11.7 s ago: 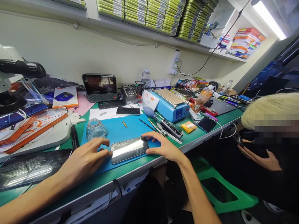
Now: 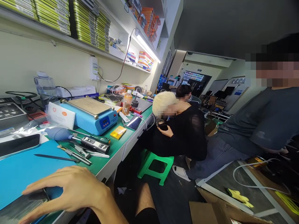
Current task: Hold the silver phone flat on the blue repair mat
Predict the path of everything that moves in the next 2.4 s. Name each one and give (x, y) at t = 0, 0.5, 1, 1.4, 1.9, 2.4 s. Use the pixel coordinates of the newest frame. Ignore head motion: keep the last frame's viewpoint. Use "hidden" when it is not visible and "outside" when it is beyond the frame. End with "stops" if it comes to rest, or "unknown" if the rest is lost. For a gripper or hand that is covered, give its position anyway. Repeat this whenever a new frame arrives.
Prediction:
silver phone with glossy screen: hidden (5, 219) outside outside outside outside

